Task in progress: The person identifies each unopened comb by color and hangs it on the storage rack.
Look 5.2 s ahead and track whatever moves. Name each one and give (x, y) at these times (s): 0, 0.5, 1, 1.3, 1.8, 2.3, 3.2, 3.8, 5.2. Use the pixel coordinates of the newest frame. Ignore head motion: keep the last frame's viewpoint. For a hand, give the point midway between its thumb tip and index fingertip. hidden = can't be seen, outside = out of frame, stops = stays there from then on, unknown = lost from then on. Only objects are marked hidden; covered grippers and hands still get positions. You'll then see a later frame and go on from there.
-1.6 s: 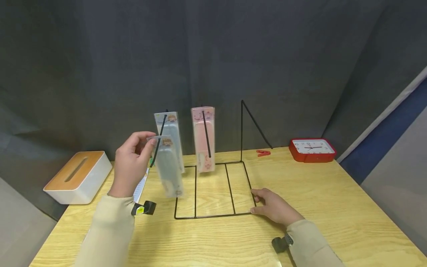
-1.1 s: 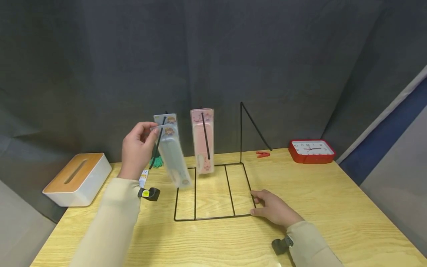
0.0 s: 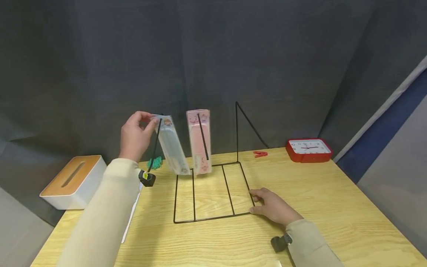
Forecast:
packaged lavender-blue wide-tooth comb: (133, 210) (133, 210) (133, 210) (133, 210) (141, 201) (143, 200) (140, 218) (142, 221) (155, 212)
left hand: (163, 119) (151, 137) (146, 164) (147, 172) (155, 178) (158, 179) (152, 178) (149, 179) (151, 171)

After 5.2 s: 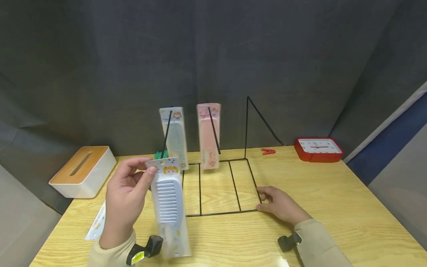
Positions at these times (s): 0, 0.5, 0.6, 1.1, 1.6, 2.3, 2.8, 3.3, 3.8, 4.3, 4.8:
packaged lavender-blue wide-tooth comb: (169, 205) (168, 204) (168, 204) (168, 188) (172, 175) (174, 155) (176, 146) (176, 141) stops
packaged lavender-blue wide-tooth comb: (99, 220) (99, 220) (99, 220) (99, 220) (99, 220) (99, 220) (99, 220) (99, 220) (99, 220) (128, 188) (125, 197)
left hand: (162, 164) (160, 163) (162, 162) (164, 153) (167, 141) (169, 122) (170, 116) (159, 132) (138, 155) (129, 176) (130, 183)

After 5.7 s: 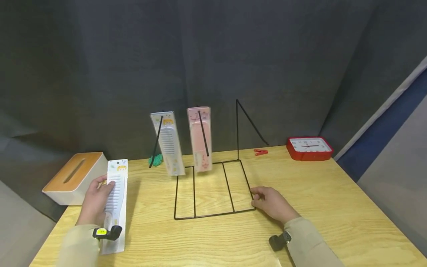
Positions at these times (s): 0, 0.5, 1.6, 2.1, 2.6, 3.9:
packaged lavender-blue wide-tooth comb: (115, 205) (132, 198) (140, 207) (152, 208) (155, 199) (164, 165)
left hand: (122, 177) (131, 174) (140, 183) (153, 185) (156, 181) (163, 157)

